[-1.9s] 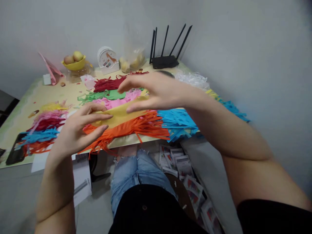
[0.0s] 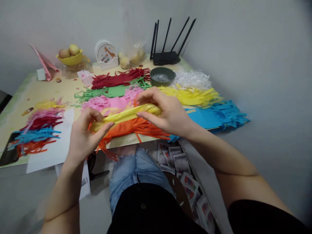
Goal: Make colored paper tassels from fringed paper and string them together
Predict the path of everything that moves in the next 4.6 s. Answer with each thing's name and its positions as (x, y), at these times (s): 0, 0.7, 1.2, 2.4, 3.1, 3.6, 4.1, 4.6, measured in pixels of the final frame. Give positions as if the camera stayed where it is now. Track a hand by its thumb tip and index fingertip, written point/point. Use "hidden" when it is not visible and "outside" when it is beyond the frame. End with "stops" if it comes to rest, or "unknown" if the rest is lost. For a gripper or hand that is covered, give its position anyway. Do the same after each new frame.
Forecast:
yellow fringed paper sheet: (125, 116) (124, 120) (124, 120) (122, 117) (125, 118) (124, 119) (125, 120) (128, 124)
left hand: (112, 125)/(103, 122) (124, 124)/(117, 132) (118, 122)/(114, 134) (108, 123)/(113, 124) (116, 122)/(111, 119) (116, 122)/(116, 119) (111, 124)/(117, 125) (123, 124)/(126, 125)
right hand: (137, 113)/(134, 106) (131, 117)/(135, 119) (131, 117)/(140, 117) (137, 116)/(130, 120) (136, 119)/(134, 118) (135, 116)/(129, 116) (136, 122)/(133, 124) (137, 130)/(131, 131)

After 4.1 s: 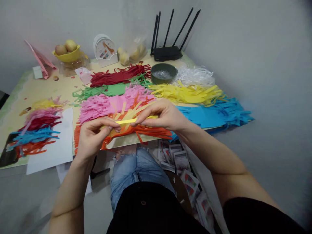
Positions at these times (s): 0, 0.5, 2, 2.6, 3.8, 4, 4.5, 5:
yellow fringed paper sheet: (126, 122) (128, 125) (119, 129) (124, 126) (121, 131) (121, 129) (119, 133) (111, 135)
left hand: (111, 125)/(117, 127) (124, 126)/(127, 126) (109, 104)/(108, 113) (118, 105)/(116, 108) (111, 116)/(108, 117) (113, 118)/(111, 114) (109, 120)/(105, 121) (101, 127)/(99, 125)
right hand: (138, 124)/(134, 126) (138, 133)/(132, 133) (160, 65)/(162, 66) (162, 68)/(163, 68) (109, 115)/(112, 114) (108, 114)/(113, 113) (109, 120)/(107, 123) (101, 117)/(99, 120)

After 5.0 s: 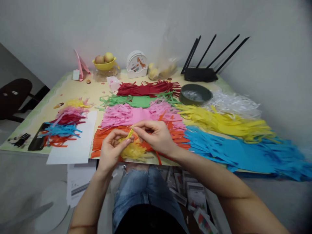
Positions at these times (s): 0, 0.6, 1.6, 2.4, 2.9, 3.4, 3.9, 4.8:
yellow fringed paper sheet: (133, 147) (78, 103) (79, 99) stops
green fringed paper sheet: hidden hidden (146, 98) (143, 96) (124, 88) (127, 97) (133, 115) (158, 134)
left hand: (130, 140)/(126, 136) (91, 105)/(92, 107) (144, 103)/(144, 105) (140, 93)/(141, 92) (120, 83)/(118, 80) unknown
right hand: (134, 131)/(129, 132) (148, 106)/(147, 108) (154, 103)/(151, 104) (139, 105)/(140, 101) unknown

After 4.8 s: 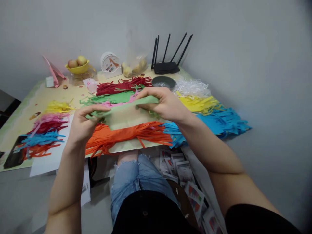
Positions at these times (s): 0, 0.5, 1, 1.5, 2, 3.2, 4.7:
left hand: (106, 113)/(106, 113) (103, 120)/(109, 123) (111, 120)/(116, 110) (115, 125)/(113, 121) (123, 119)/(115, 127) (113, 127)/(111, 133) (110, 129)/(113, 130)
right hand: (141, 107)/(135, 105) (151, 121)/(135, 117) (134, 117)/(137, 121) (142, 107)/(150, 116) (142, 114)/(150, 115) (142, 117)/(142, 121) (140, 121)/(138, 123)

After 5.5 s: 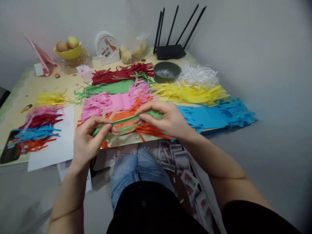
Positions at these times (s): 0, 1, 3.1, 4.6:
green fringed paper sheet: (125, 120) (131, 128) (126, 117) (122, 117)
left hand: (111, 125)/(111, 124) (127, 131)/(131, 129) (114, 115)/(114, 116) (113, 111)/(112, 113)
right hand: (138, 118)/(135, 118) (141, 131)/(135, 135) (161, 72)/(163, 70) (160, 76)/(162, 72)

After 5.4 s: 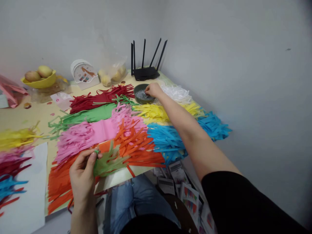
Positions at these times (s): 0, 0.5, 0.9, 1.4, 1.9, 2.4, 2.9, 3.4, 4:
green fringed paper sheet: (107, 162) (107, 163) (107, 162) (108, 160) (98, 174) (103, 181) (106, 190) (106, 189) (103, 188)
left hand: (96, 153)/(95, 152) (98, 153)/(96, 153) (96, 153)/(95, 153) (101, 148)/(100, 146) (98, 165)/(99, 164) (97, 173)/(100, 173) (97, 176)/(99, 176) (101, 178)/(103, 181) (99, 180)/(99, 180)

